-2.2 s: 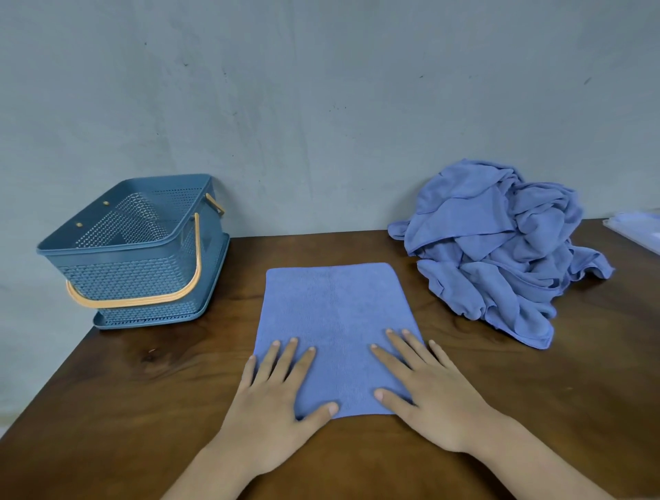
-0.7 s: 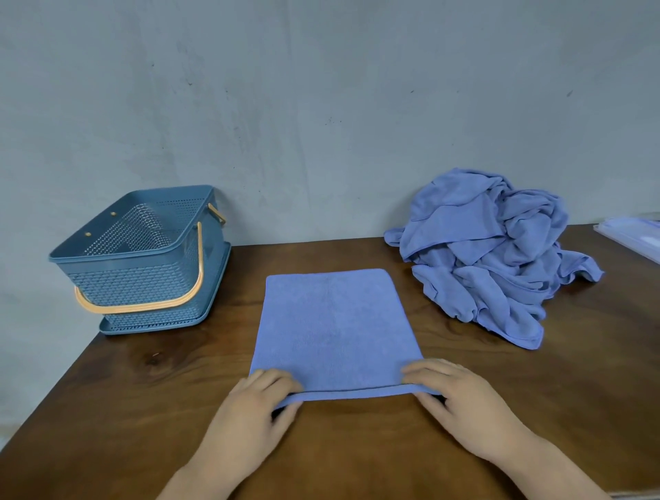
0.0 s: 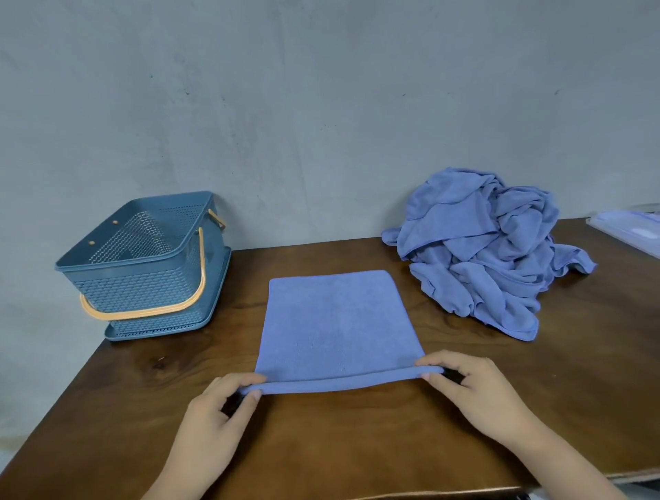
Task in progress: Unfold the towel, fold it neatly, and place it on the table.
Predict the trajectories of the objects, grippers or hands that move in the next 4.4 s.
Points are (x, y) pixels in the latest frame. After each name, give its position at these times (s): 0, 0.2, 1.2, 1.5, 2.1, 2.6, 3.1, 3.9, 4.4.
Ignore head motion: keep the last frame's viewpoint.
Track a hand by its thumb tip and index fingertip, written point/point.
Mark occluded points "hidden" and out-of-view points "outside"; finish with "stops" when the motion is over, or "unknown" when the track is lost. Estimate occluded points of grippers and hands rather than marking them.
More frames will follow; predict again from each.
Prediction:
blue microfiber towel: (336, 333) (335, 320) (337, 306) (335, 303) (330, 299) (329, 301) (336, 298) (337, 304) (342, 318)
left hand: (260, 395)/(267, 381) (260, 355)/(263, 345) (276, 286)/(286, 279) (281, 290)/(286, 269) (281, 285)/(268, 264) (282, 292)/(275, 283) (335, 307)/(331, 279) (323, 310)/(317, 281) (325, 328)/(320, 291)
right hand: (426, 373)/(416, 367) (419, 346)/(410, 343) (389, 275)/(380, 267) (381, 282)/(378, 264) (357, 286)/(354, 272) (347, 303)/(353, 272) (370, 299)/(375, 275) (368, 286)/(365, 274) (380, 291)/(380, 268)

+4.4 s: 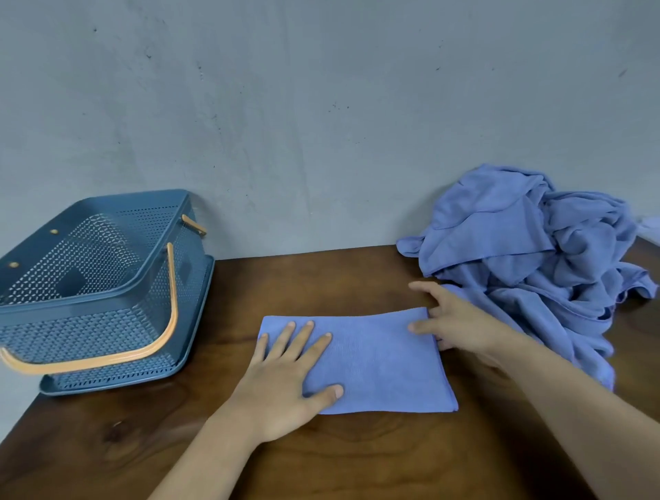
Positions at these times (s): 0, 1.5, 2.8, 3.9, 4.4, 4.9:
blue microfiber towel: (359, 363) (332, 373) (317, 375) (319, 379) (328, 378) (326, 382)
left hand: (339, 384)/(329, 329) (288, 385)/(284, 339) (269, 393)/(293, 357) (283, 372)/(281, 378) (299, 416)/(301, 404) (317, 405)/(317, 373)
right hand: (408, 327)/(405, 295) (349, 352)/(324, 306) (353, 410)/(338, 358) (364, 399)/(357, 380) (395, 406)/(381, 387) (330, 368)/(322, 341)

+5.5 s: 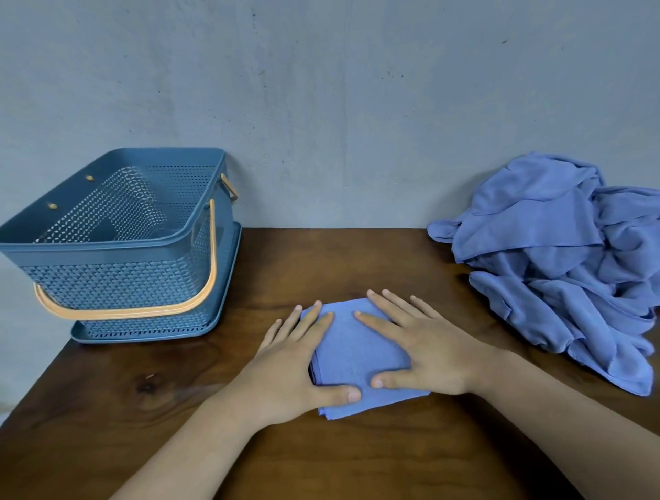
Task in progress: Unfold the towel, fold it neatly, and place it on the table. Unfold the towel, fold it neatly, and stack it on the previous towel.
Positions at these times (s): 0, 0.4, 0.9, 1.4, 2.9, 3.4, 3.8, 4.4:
blue microfiber towel: (360, 357) (354, 356) (305, 275) (276, 243) stops
blue yoga fitness towel: hidden hidden hidden hidden (549, 215) (546, 214) (554, 208) (527, 257)
left hand: (357, 391)/(333, 306) (270, 300)/(274, 280) (254, 299)/(256, 278) (254, 299)/(254, 273) (477, 282)/(474, 270) (533, 185)/(521, 179) (485, 179)/(487, 185) (406, 336)/(406, 351)
right hand: (372, 377)/(357, 309) (330, 406)/(317, 334) (271, 295)/(278, 254) (244, 259)/(253, 228) (529, 304)/(527, 277) (537, 294)/(538, 270) (534, 299)/(536, 274) (518, 298)/(530, 263)

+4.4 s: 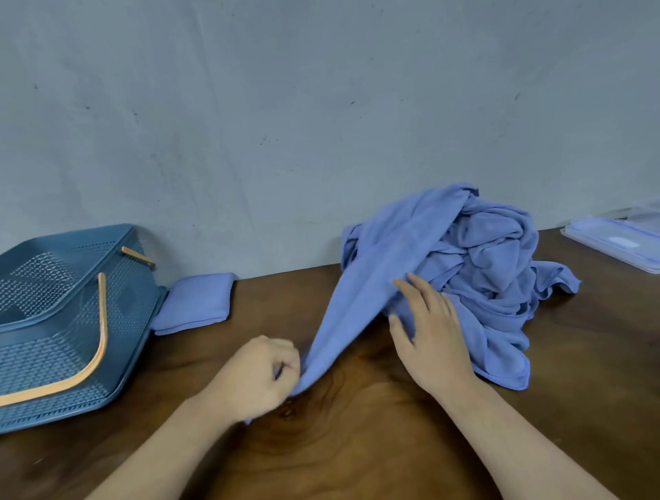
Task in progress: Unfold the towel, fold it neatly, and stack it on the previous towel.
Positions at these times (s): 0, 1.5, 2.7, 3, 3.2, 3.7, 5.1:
blue yoga fitness towel: (373, 278) (327, 403) (294, 387) (297, 385) (300, 388) (297, 395) (295, 383)
pile of blue towels: (474, 273) (474, 273) (454, 257) (460, 279) (460, 276) (453, 272) (453, 272)
left hand: (286, 372)/(283, 386) (333, 389)/(342, 366) (286, 348)/(283, 322) (291, 345)/(282, 321) (301, 347)/(298, 335) (262, 349)/(267, 352) (274, 342)/(275, 328)
right hand: (393, 315)/(397, 282) (355, 338)/(344, 328) (427, 133)/(418, 117) (424, 222)/(415, 203) (395, 226)/(394, 227) (329, 313)/(331, 320) (315, 298)/(334, 301)

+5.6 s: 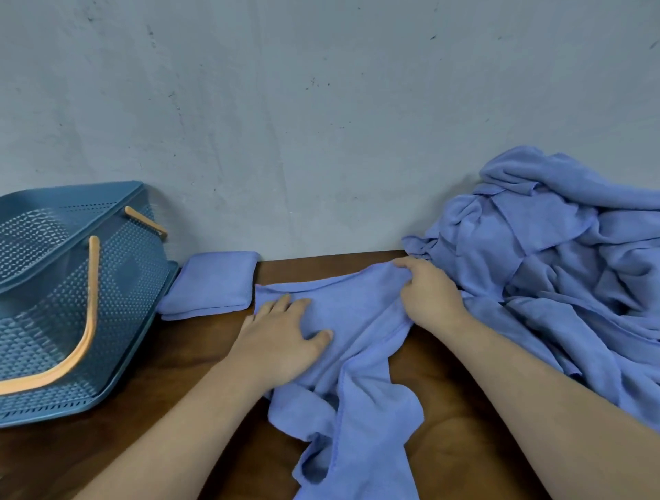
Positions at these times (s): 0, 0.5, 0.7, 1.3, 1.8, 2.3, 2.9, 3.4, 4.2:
blue yoga fitness towel: (351, 376) (342, 363) (340, 369) (334, 417) (341, 410) (336, 432) (361, 449) (352, 428) (354, 426)
left hand: (330, 326)/(309, 293) (320, 282)/(301, 263) (308, 294)/(305, 281) (281, 421)/(302, 392) (255, 392)/(265, 375) (308, 463)/(319, 429) (274, 407)/(259, 417) (279, 390)/(252, 406) (296, 421)/(294, 389)
right hand: (407, 282)/(384, 259) (397, 271)/(400, 244) (394, 278)/(387, 261) (372, 398)/(325, 391) (475, 395)/(453, 409) (359, 443)/(333, 401) (518, 469)/outside (403, 374)/(378, 346) (406, 365)/(387, 344)

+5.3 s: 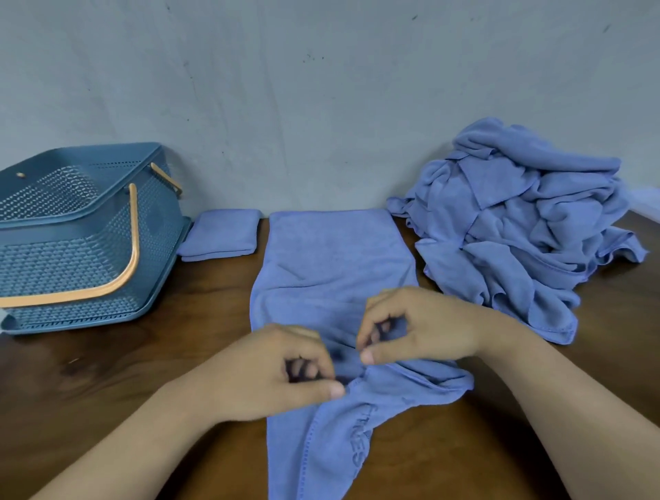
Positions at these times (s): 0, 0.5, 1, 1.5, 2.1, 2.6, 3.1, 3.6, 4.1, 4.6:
blue yoga fitness towel: (340, 335) (338, 320) (342, 292) (347, 309) (341, 327) (335, 343) (336, 334) (345, 354) (342, 357) (346, 352)
left hand: (342, 389)/(329, 385) (344, 359)/(332, 368) (313, 316)/(322, 318) (286, 321)/(308, 308) (280, 364)/(283, 344) (281, 324)/(288, 321) (267, 319)/(271, 310) (262, 299)/(265, 319) (307, 270)/(315, 272) (271, 274)/(272, 262)
right hand: (361, 357)/(361, 350) (362, 374)/(369, 366) (378, 278)/(382, 267) (383, 310)/(368, 288) (397, 324)/(375, 294) (418, 276)/(385, 267) (386, 290)/(381, 258) (404, 292)/(389, 286) (398, 282)/(382, 264) (392, 283)/(385, 251)

